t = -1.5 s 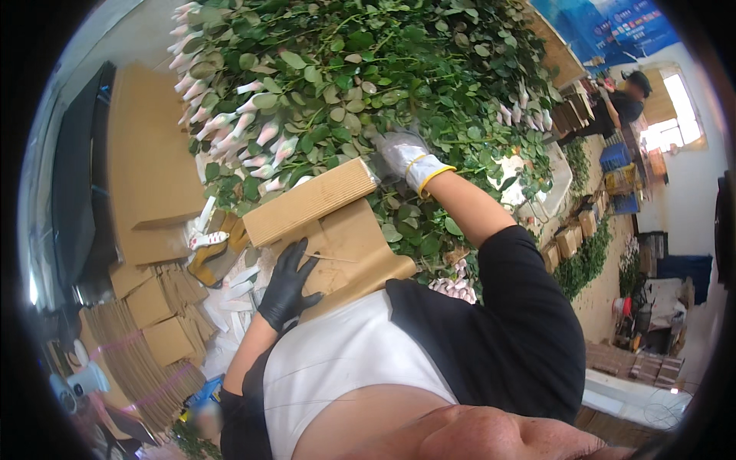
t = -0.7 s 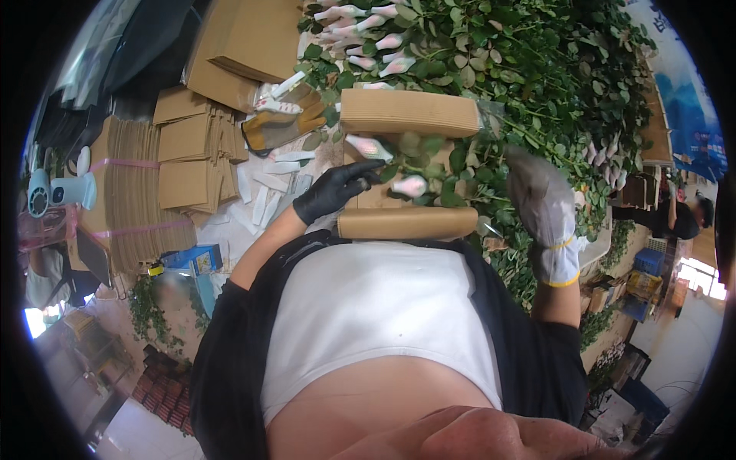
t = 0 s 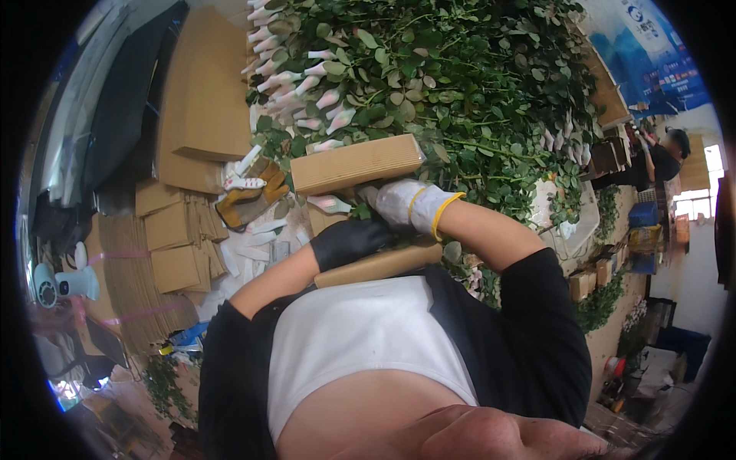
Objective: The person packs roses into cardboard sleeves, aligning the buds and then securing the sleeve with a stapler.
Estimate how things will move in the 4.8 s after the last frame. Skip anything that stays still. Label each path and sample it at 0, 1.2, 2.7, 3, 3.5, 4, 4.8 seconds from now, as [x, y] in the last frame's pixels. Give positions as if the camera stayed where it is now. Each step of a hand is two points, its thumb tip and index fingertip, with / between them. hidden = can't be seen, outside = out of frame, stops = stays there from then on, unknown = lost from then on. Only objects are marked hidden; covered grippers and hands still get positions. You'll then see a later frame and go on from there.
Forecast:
pink rose with leafy stem: [368, 210] [395, 228] [380, 229] stops
pink rose with leafy stem: hidden [411, 82] [392, 194] [334, 200] stops
pink rose with leafy stem: hidden hidden hidden [375, 61] [446, 83] [392, 217] [382, 239]
white foam bud net: hidden hidden hidden [311, 83] [362, 98] [342, 226] [359, 245]
left hand: [375, 249]/[389, 241] [338, 269]/[347, 233] [336, 245]/[339, 218] [339, 246]/[344, 216] [336, 250]/[334, 217] [338, 240]/[334, 207] [328, 204]/[325, 207]
right hand: [384, 209]/[369, 196] [465, 99]/[462, 91] [409, 206]/[396, 194] [393, 42]/[373, 27] [506, 72]/[491, 50] [372, 227]/[360, 209] [367, 237]/[342, 227]

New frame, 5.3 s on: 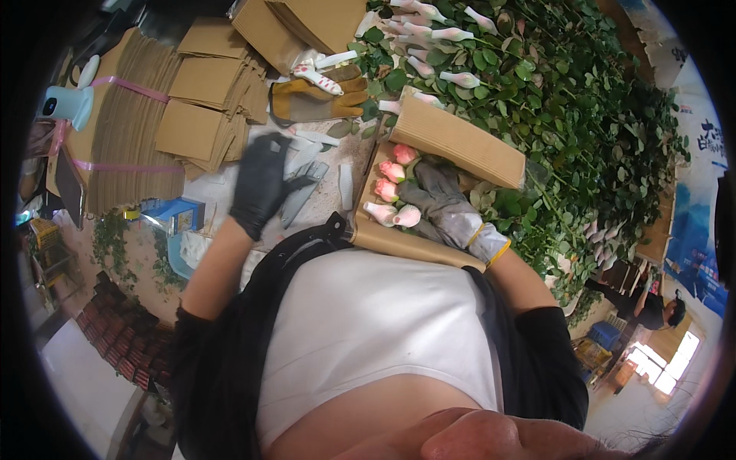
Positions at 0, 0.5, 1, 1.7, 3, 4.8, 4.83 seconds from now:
pink rose with leafy stem: [425, 224] [425, 225] [423, 226] [434, 225] [447, 235] [471, 236] [470, 230]
left hand: [306, 168]/[295, 136] [304, 192]/[315, 176] [345, 212]/[356, 204] [401, 221]/[416, 219] [368, 197]/[376, 156] [372, 209]/[393, 184] [372, 207]/[394, 183]
right hand: [416, 220]/[401, 191] [414, 220]/[402, 189] [410, 225]/[400, 191] [423, 228]/[415, 193] [426, 228]/[417, 195] [483, 241]/[475, 225] [479, 237]/[470, 218]

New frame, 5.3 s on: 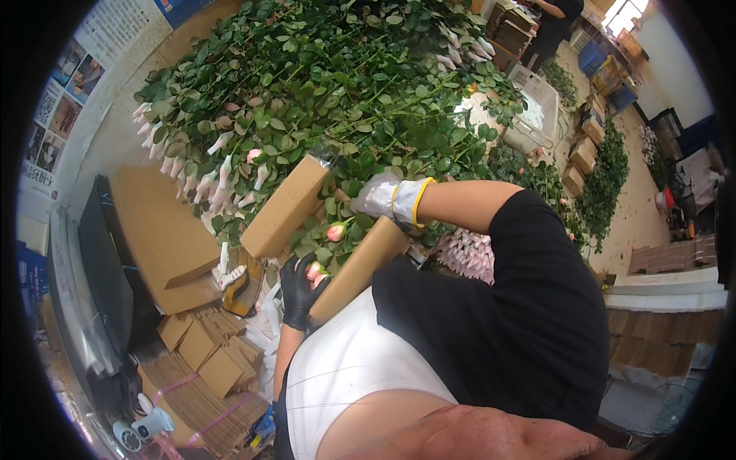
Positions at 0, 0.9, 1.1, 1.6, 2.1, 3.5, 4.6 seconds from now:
pink rose with leafy stem: [368, 212] [578, 87] [631, 111] hidden hidden hidden hidden
small bunch of pink roses: hidden hidden hidden hidden [291, 129] [281, 141] [279, 178]
left hand: [322, 278]/[308, 256] [326, 279]/[314, 259] [326, 279]/[316, 259] [331, 289]/[326, 274] [342, 287]/[327, 264] [331, 280]/[323, 264] [258, 255]/[248, 236]
right hand: [368, 209]/[369, 209] [587, 73]/[586, 66] [612, 92]/[612, 83] [424, 203]/[407, 194] [335, 121]/[325, 114] [278, 142]/[263, 144] [260, 206]/[228, 207]

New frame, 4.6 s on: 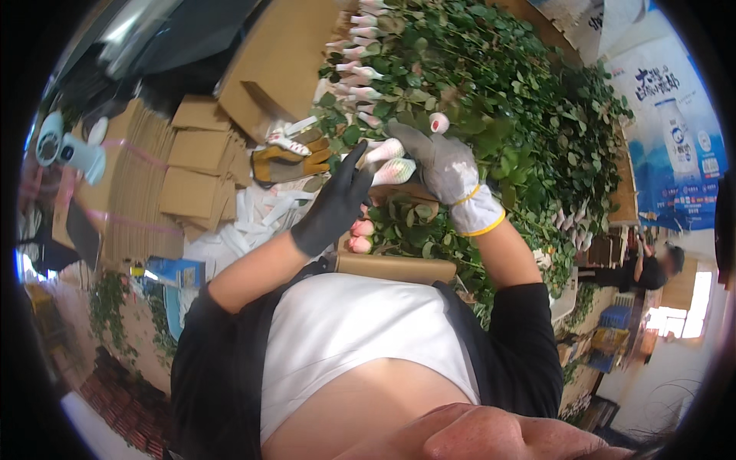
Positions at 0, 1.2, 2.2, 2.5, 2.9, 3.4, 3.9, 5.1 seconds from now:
small bunch of pink roses: [449, 161] [609, 90] [422, 216] [412, 224] [433, 218] [406, 207] [394, 209] hidden
left hand: [363, 176]/[364, 150] [361, 238]/[373, 223] [366, 235]/[374, 213] [366, 237]/[371, 217] [361, 224]/[367, 206] [362, 232]/[370, 210] [364, 228]/[371, 207] [345, 180]/[349, 165]
right hand: [410, 153]/[396, 122] [630, 74]/[623, 61] [401, 219]/[391, 194] [405, 227]/[385, 201] [428, 218]/[419, 203] [394, 209]/[387, 196] [399, 216]/[395, 198] [382, 229]/[366, 194]

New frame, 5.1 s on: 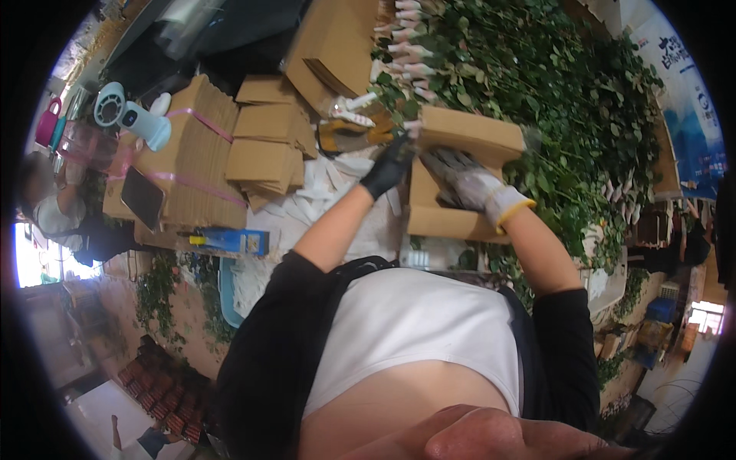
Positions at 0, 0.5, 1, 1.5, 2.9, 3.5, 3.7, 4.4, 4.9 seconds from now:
corrugated cardboard sleeve: [458, 178] [466, 164] [460, 182] [457, 187] [458, 176] stops
small cardboard sheet: [253, 161] [247, 159] [511, 206] [447, 183] [450, 172] [450, 172] [450, 172] hidden hidden
pink rose with leafy stem: hidden hidden hidden hidden [492, 70] [515, 99] [542, 83] [499, 197] [501, 188]
pink rose with leafy stem: hidden hidden hidden hidden hidden [497, 115] [532, 95] [502, 180] [498, 145]
left hand: [407, 150]/[409, 137] [432, 175]/[433, 168] [420, 155]/[424, 146] [412, 153]/[412, 150] [398, 237]/[406, 231] [410, 221]/[420, 215] [413, 215]/[423, 208] [431, 214]/[444, 188] [420, 186]/[433, 171]
right hand: [447, 190]/[431, 156] [271, 158]/[242, 158] [536, 152]/[512, 127] [473, 197]/[463, 183] [517, 82]/[516, 75] [525, 115]/[514, 102] [555, 97]/[548, 84] [558, 202]/[557, 164] [473, 195]/[474, 186]

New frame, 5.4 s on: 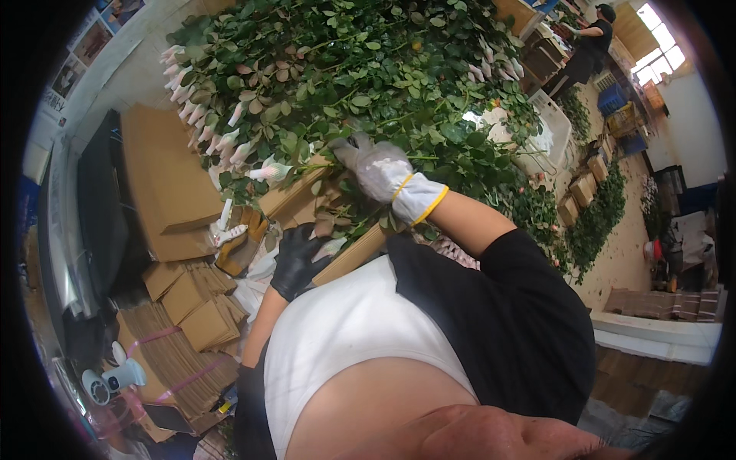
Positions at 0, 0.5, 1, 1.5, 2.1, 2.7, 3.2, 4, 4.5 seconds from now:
pink rose with leafy stem: [345, 153] [349, 174] [364, 208] [358, 211] stops
pink rose with leafy stem: hidden hidden hidden hidden [376, 98] [369, 180] [362, 183] [354, 189] [354, 189]
left hand: [325, 258]/[327, 236] [326, 257]/[320, 233] [321, 250]/[315, 226] [323, 255]/[316, 236] [324, 240]/[311, 215] [329, 243]/[317, 218] [326, 243]/[317, 216] [325, 245]/[316, 220] [321, 239]/[311, 214]
right hand: [357, 168]/[346, 148] [383, 168]/[370, 156] [401, 204]/[381, 187] [373, 135]/[372, 129] [417, 109]/[424, 108] [405, 162]/[399, 157] [393, 175]/[384, 164] [347, 141]/[340, 136] [336, 61]/[321, 50]

